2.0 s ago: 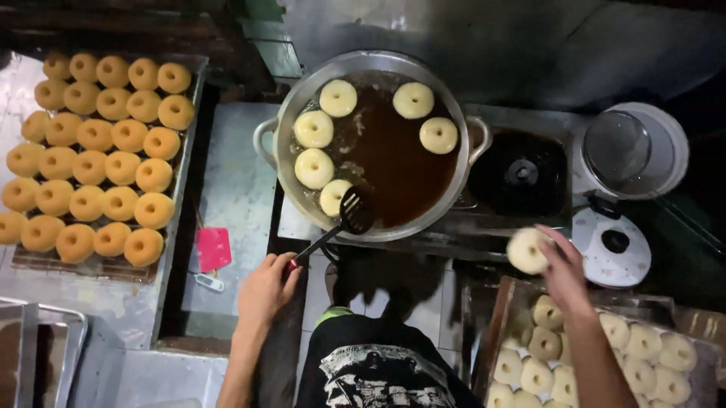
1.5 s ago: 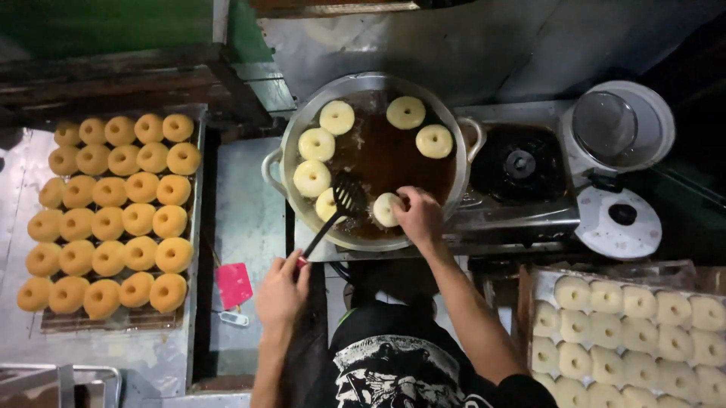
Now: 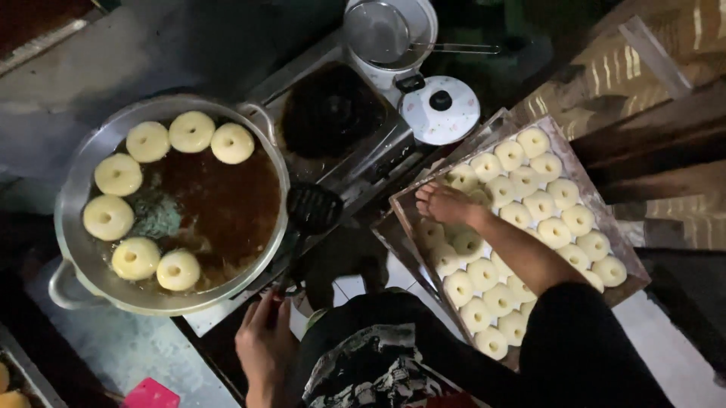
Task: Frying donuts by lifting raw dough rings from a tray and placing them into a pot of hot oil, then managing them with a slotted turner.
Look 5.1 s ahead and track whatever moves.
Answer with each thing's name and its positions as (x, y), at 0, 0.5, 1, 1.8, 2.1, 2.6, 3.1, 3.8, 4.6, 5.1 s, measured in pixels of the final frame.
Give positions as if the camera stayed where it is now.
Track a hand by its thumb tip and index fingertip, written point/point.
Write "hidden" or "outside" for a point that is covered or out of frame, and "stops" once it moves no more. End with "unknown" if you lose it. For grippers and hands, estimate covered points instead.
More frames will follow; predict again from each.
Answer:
black slotted turner with red handle: (297, 240) (341, 228) (316, 242) (172, 291) (195, 274) (245, 225) (314, 212) (311, 228) (291, 250) (241, 281)
pale dough ring: hidden (454, 213) (454, 205) (217, 247) (173, 272) stops
pale dough ring: hidden hidden hidden (460, 180) (460, 180) (460, 180) (460, 180) (464, 184) (474, 174) (422, 183)
left hand: (286, 302)/(276, 285) (337, 288)/(332, 277) (326, 303)/(317, 291) (212, 345)/(195, 337) (208, 336)/(194, 323) (239, 301)/(229, 280) (306, 279)/(300, 262) (320, 300)/(305, 281) (310, 318)/(291, 303) (260, 346)/(244, 332)
right hand: (422, 211)/(425, 208) (440, 224)/(443, 207) (449, 198)/(439, 206) (222, 236)/(218, 220) (282, 186)/(283, 184) (470, 192)/(471, 183) (452, 192)/(449, 194) (468, 206)/(470, 194) (473, 186)/(471, 188) (423, 183)/(407, 174)

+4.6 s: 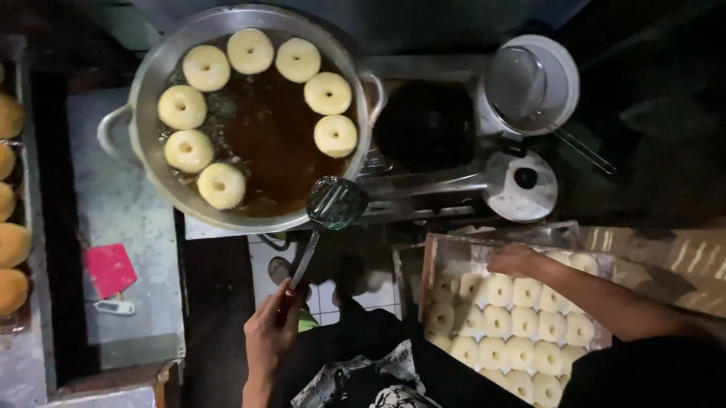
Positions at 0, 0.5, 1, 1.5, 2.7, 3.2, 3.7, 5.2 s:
black slotted turner with red handle: (318, 232) (258, 231) (186, 214) (223, 206) hidden hidden (228, 230) (204, 221)
pale dough ring: (505, 261) (464, 246) (261, 183) (212, 196) stops
pale dough ring: (523, 266) (523, 266) (523, 266) (523, 266) (496, 255) (502, 255) (532, 261) (247, 201)
left hand: (297, 304)/(289, 280) (238, 300)/(232, 278) (165, 284)/(154, 259) (189, 265)/(188, 246) unknown
right hand: (496, 270)/(492, 269) (465, 247)/(455, 228) (259, 182)/(256, 165) (421, 219)/(424, 210) (476, 244)/(479, 246) (498, 263)/(497, 258) (515, 244)/(535, 262) (511, 255)/(511, 258)

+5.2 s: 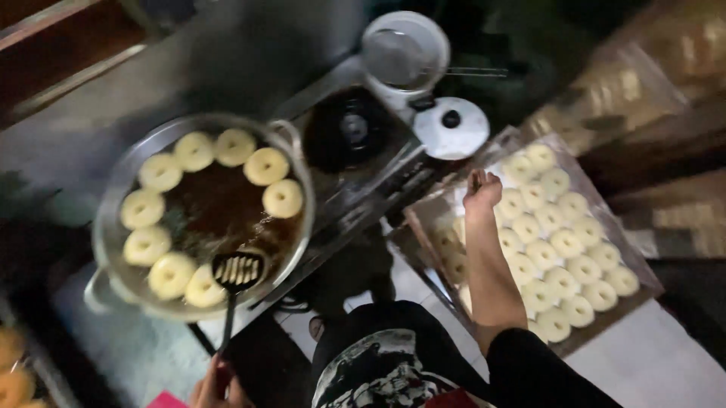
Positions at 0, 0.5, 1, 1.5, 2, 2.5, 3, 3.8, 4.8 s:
black slotted turner with red handle: (230, 306) (235, 293) (240, 280) (250, 282) (260, 268) (256, 285) (226, 283) (282, 227) (332, 223)
pale dough ring: (518, 168) (516, 168) (514, 176) (523, 165) (429, 141) (264, 220) (249, 261) stops
right hand: (489, 175)/(490, 177) (494, 172)/(491, 178) (526, 191)/(504, 175) (536, 168)/(526, 178) (436, 135)/(446, 129) (274, 215)/(271, 198) (302, 191)/(306, 184) (525, 175)/(518, 173) (503, 175)/(514, 162)

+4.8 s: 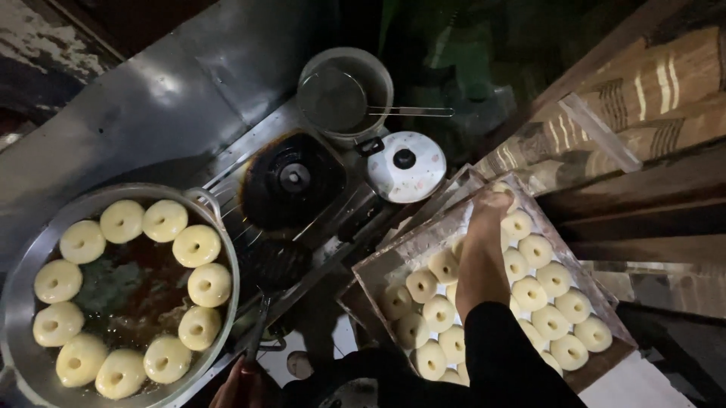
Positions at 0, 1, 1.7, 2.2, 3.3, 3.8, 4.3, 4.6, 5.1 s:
black slotted turner with red handle: (263, 304) (94, 388) (223, 333) (282, 317) (115, 394) (82, 378) (122, 354) (115, 370) (213, 324)
pale dough ring: (500, 195) (145, 274) (92, 301) stops
pale dough ring: (397, 301) (397, 301) (397, 301) (399, 310) (347, 322) (145, 314) (104, 336) stops
left hand: (253, 367)/(242, 357) outside outside/(198, 390) (268, 390)/(260, 370) outside outside outside/(119, 403) outside (216, 407)/(199, 385)
right hand: (470, 212)/(483, 195) (163, 258)/(160, 236) (379, 247)/(372, 243) (394, 288)/(391, 290) (363, 308)/(360, 295) (173, 295)/(174, 276) (306, 208)/(311, 202) (420, 243)/(415, 241) (424, 283)/(424, 283)

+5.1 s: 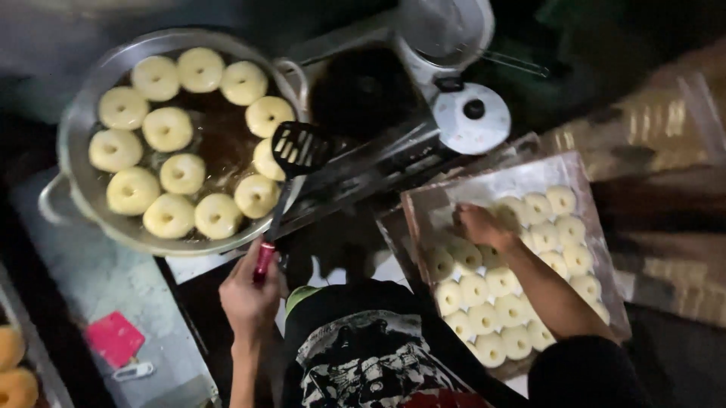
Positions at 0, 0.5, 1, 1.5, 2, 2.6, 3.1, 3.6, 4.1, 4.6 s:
black slotted turner with red handle: (286, 185) (185, 211) (137, 213) (153, 188) (185, 194) (205, 209) (192, 207) (178, 202) (123, 212) (180, 169)
pale dough ring: (465, 223) (464, 229) (276, 152) (213, 169) stops
pale dough ring: (474, 225) (474, 225) (474, 225) (474, 225) (478, 223) (483, 221) (487, 220) (382, 167) (230, 135) (223, 139)
left hand: (274, 259)/(260, 236) (208, 279)/(190, 265) (156, 269)/(147, 252) (179, 246)/(168, 226) (186, 256)/(177, 241) (216, 282)/(195, 267) (210, 270)/(189, 257) (197, 255)/(186, 241) (164, 272)/(152, 256) (203, 217)/(195, 206)
right hand: (454, 229)/(454, 229) (462, 231)/(462, 220) (286, 148)/(287, 125) (295, 115)/(304, 110) (479, 185)/(476, 180) (471, 207)/(487, 218) (484, 226)/(482, 214) (388, 160)/(385, 140) (229, 134)/(232, 118) (362, 123)/(361, 117)

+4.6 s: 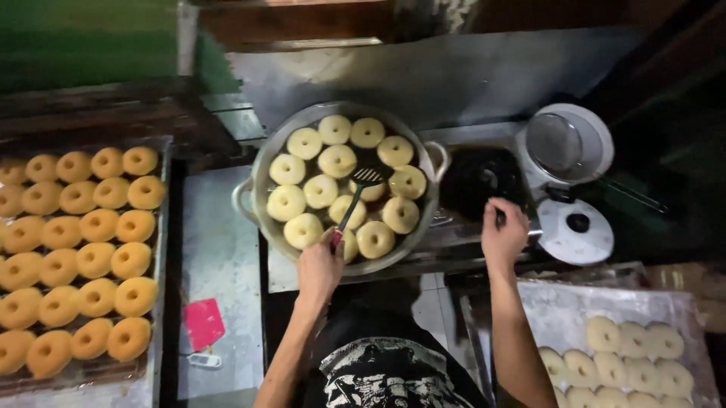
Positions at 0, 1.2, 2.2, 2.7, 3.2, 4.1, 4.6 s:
black slotted turner with red handle: (355, 201) (248, 308) (208, 262) stops
left hand: (341, 242)/(335, 231) (264, 341)/(266, 337) outside/(204, 393) outside (244, 393)/(244, 382) (255, 397)/(254, 388) (254, 396)/(253, 389)
right hand: (488, 206)/(491, 200) (428, 297)/(421, 293) (222, 372)/(220, 376) (351, 282)/(359, 283) (367, 271)/(373, 266) (379, 255)/(369, 260) (344, 335)/(356, 333)

